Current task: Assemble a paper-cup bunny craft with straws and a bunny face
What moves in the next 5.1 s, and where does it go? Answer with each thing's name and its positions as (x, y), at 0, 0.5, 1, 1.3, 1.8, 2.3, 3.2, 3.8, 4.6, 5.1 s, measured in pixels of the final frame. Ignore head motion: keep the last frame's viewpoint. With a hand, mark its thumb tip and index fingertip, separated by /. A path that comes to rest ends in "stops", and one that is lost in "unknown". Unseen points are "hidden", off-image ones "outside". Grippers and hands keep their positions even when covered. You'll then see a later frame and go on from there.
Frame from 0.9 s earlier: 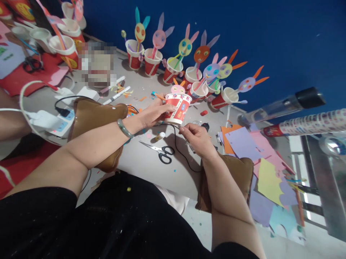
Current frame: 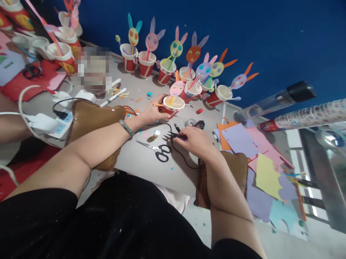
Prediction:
red paper cup with pink bunny face and orange ears: (172, 106) (173, 107) (165, 107) (167, 108) (174, 106) stops
small dark thread snips: (178, 136) (172, 137) (171, 136) (181, 125) (179, 112) (181, 125) (191, 169) (194, 162) (226, 139) (225, 143)
left hand: (170, 117)/(171, 99) (171, 118)/(171, 98) (168, 106)/(165, 94) (171, 108)/(168, 96) unknown
right hand: (175, 137)/(179, 139) (170, 139)/(174, 140) (169, 138)/(174, 140) (176, 126)/(176, 118) (176, 114)/(176, 111) (177, 126)/(178, 115) (189, 169)/(187, 163) (191, 163)/(191, 156) (222, 143)/(222, 139) (204, 143)/(203, 140)

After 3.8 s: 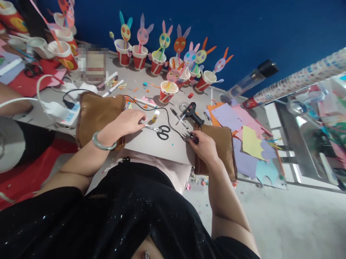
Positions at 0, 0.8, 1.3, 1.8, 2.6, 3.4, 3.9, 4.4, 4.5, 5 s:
small dark thread snips: (191, 137) (216, 117) (216, 120) (215, 123) stops
small bottle with white cap: (154, 117) (154, 117) (154, 117) (155, 115) (137, 101) stops
small pink paper circle: hidden hidden hidden hidden (130, 90) (171, 105) (164, 108) (162, 110) (163, 112) (161, 117)
small pink paper circle: hidden hidden hidden hidden (147, 120) (163, 117) (176, 114) (174, 117) (172, 113) (168, 115)
left hand: (142, 124)/(144, 122) (133, 118)/(135, 116) (136, 112)/(138, 111) (136, 113)/(137, 112) (131, 86)/(133, 88) (168, 106)/(170, 108) (162, 108)/(161, 114) (163, 111)/(162, 114) (164, 112)/(162, 114) (160, 116)/(161, 117)
right hand: (189, 140)/(189, 134) (214, 122)/(213, 119) (198, 118)/(197, 116) (152, 119)/(154, 116) (140, 108)/(139, 103) (157, 117)/(157, 119) (175, 115)/(173, 118) (174, 114)/(173, 117) (173, 112)/(173, 116) (168, 113)/(169, 118)

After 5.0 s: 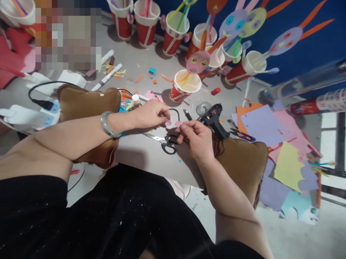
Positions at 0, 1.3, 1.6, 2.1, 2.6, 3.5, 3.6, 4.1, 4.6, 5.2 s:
black-handled scissors: (164, 142) (165, 142) (165, 141) (155, 155) (152, 158) stops
black hot glue gun: (215, 119) (215, 119) (215, 119) (215, 119) (214, 118) (212, 119) (213, 119) (212, 117) (216, 111) (219, 114)
small pink paper circle: (178, 124) hidden hidden hidden (172, 128) (172, 128) (172, 128) (172, 128) hidden hidden
left hand: (166, 121)/(168, 123) (158, 125)/(157, 127) (161, 122)/(161, 124) (168, 137)/(168, 138) (175, 156)/(176, 160) (117, 159)/(122, 154) (116, 159)/(117, 158) (160, 164)/(159, 168) (178, 143)/(177, 145) (172, 143)/(172, 139)
right hand: (178, 123)/(179, 127) (172, 137)/(171, 130) (166, 144)/(170, 139) (156, 154)/(158, 150) (213, 128)/(214, 124) (211, 131)/(216, 123) (210, 131)/(216, 123) (215, 127)/(217, 119) (218, 122)/(221, 115) (222, 150)/(223, 148)

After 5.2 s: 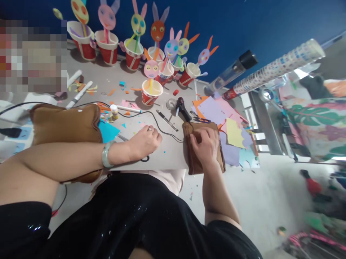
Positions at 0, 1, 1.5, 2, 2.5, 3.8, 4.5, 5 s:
white marker with blue end: (129, 109) (129, 109) (126, 109) (135, 107) (170, 116) (176, 124) stops
left hand: (155, 139)/(154, 136) (163, 150)/(159, 133) unknown
right hand: (192, 134)/(193, 133) (217, 131)/(220, 130) (136, 111)/(137, 111) (146, 114)/(147, 113) (169, 124)/(172, 122) (173, 126)/(171, 121) stops

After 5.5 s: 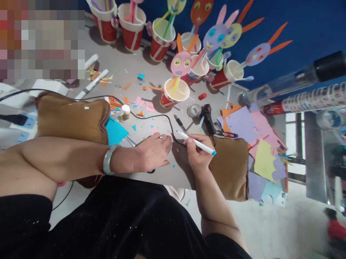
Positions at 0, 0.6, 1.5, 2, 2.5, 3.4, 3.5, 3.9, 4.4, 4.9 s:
white marker with blue end: (197, 143) (197, 146) (191, 150) (189, 150) (189, 150) (188, 149) (187, 150) (185, 148) stops
left hand: (168, 160)/(171, 141) (166, 162)/(170, 143) (165, 162)/(167, 146) (162, 160)/(166, 145) (164, 156)/(167, 139) stops
right hand: (187, 138)/(187, 136) (186, 140)/(186, 139) (180, 143)/(180, 142) (178, 143)/(179, 143) (179, 143)/(179, 144) (177, 143)/(178, 144) (176, 143)/(177, 143) stops

